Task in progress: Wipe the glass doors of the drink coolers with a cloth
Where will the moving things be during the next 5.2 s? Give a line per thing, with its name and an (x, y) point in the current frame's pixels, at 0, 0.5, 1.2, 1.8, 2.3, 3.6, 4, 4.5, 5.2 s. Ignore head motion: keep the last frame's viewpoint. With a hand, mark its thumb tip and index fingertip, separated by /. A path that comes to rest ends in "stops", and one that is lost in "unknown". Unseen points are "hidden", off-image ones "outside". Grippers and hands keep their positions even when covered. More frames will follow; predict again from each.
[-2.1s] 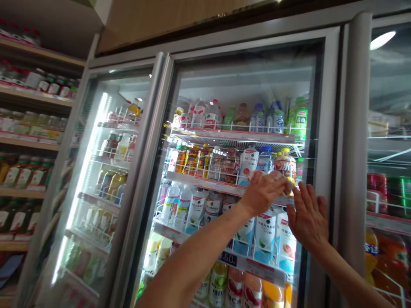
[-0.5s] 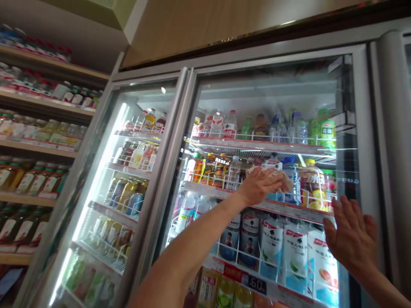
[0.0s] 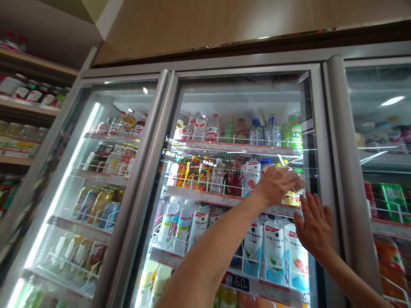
small pale cloth: (293, 180) (285, 173) (277, 207) (216, 194) (234, 240) (168, 236) (189, 252) (226, 251) (198, 186)
left hand: (279, 176)/(287, 174) (278, 177)/(285, 173) (267, 210)/(275, 205) (210, 205)/(219, 198) (224, 244)/(233, 237) (174, 254)/(178, 236) (184, 264)/(192, 253) (215, 260)/(224, 252) (202, 201)/(208, 189)
right hand: (296, 214)/(304, 197) (297, 214)/(303, 197) (298, 215)/(302, 197) (298, 216)/(303, 197) (296, 217)/(302, 198) (284, 237)/(292, 218) (284, 251)/(290, 230) stops

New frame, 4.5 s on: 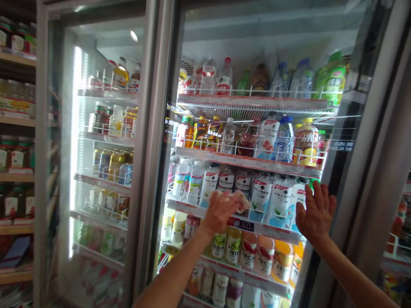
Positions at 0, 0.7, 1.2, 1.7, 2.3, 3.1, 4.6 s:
small pale cloth: (239, 201) (210, 142) (214, 124) (220, 115) (258, 85) (315, 106) (277, 165)
left hand: (229, 207)/(238, 201) (215, 158)/(221, 146) (218, 141)/(222, 129) (226, 128)/(229, 116) (259, 101)/(266, 92) (303, 114)/(314, 108) (265, 170)/(275, 165)
right hand: (298, 202)/(308, 185) (298, 201)/(310, 185) (299, 201)/(312, 185) (298, 200)/(312, 185) (326, 151)/(343, 130) (327, 153)/(343, 133) (321, 154)/(327, 137)

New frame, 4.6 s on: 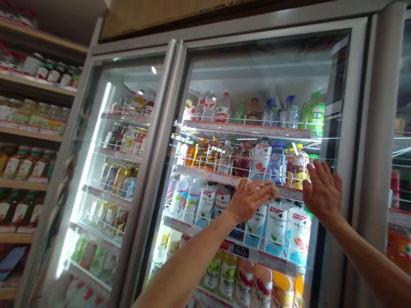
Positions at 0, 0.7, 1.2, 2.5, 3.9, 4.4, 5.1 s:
small pale cloth: (265, 189) (220, 205) (230, 225) (199, 179) outside outside outside
left hand: (253, 193)/(263, 188) (210, 215)/(220, 211) (222, 232)/(232, 228) (202, 194)/(208, 184) outside outside outside
right hand: (303, 181)/(308, 165) (303, 181)/(307, 165) (305, 181)/(308, 165) (272, 203)/(276, 184) outside outside outside

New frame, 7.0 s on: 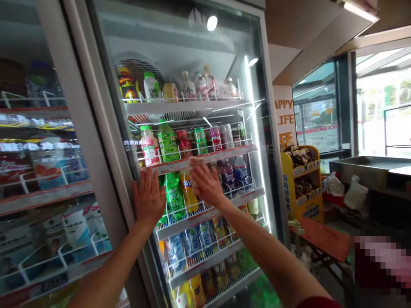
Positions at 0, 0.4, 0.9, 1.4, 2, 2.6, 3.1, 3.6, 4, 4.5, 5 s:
small pale cloth: (198, 167) (201, 172) (223, 173) (243, 179) (237, 191) (244, 188) (258, 164) (265, 145) (247, 147) (258, 128) (248, 117)
left hand: (164, 186)/(156, 169) (165, 189)/(157, 173) (170, 208)/(163, 194) (170, 211)/(162, 197) (175, 229)/(169, 216) (179, 237)/(173, 223) (177, 236)/(174, 221) (179, 200)/(172, 187) (178, 200)/(173, 188) (163, 160)/(147, 143) (159, 159)/(144, 142)
right hand: (198, 185)/(193, 172) (205, 186)/(200, 173) (220, 190)/(221, 176) (234, 191)/(238, 178) (230, 207)/(233, 194) (238, 204)/(242, 191) (255, 174)/(260, 163) (252, 154)/(256, 142) (240, 158)/(240, 146) (248, 140)/(248, 128) (236, 129)/(235, 117)

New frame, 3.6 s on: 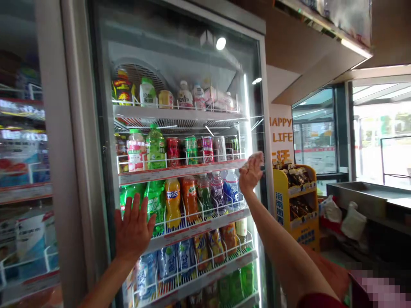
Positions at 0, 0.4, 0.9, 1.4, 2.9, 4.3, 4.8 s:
small pale cloth: (256, 162) (237, 162) (250, 143) (239, 131) (226, 120) (186, 99) (199, 99)
left hand: (154, 214)/(145, 199) (152, 215)/(146, 201) (139, 168)/(123, 148) (136, 167)/(121, 147) (136, 151)/(120, 131) (133, 147)/(115, 126) (131, 148)/(115, 128)
right hand: (242, 170)/(247, 158) (228, 173)/(230, 160) (239, 154)/(240, 142) (227, 142)/(227, 130) (220, 133)/(220, 120) (188, 118)/(184, 102) (203, 116)/(202, 102)

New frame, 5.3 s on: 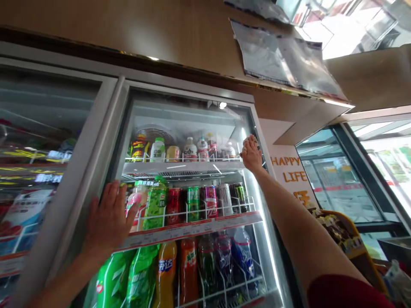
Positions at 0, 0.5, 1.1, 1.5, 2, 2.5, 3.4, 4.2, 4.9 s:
small pale cloth: (250, 144) (247, 153) (198, 155) (224, 173) (240, 191) (227, 202) (226, 226) (195, 232) (164, 281)
left hand: (137, 203)/(127, 184) (146, 191)/(134, 175) (127, 192)/(121, 171) (127, 208)/(121, 185) (124, 224)/(117, 199) (123, 243)/(117, 215) (124, 278)/(118, 246) (126, 281)/(117, 251) outside/(107, 292)
right hand: (244, 151)/(245, 143) (234, 164)/(234, 153) (190, 172)/(191, 158) (208, 187)/(209, 172) (223, 201)/(226, 186) (214, 216)/(216, 198) (222, 248)/(220, 227) (194, 261)/(193, 237) outside/(163, 288)

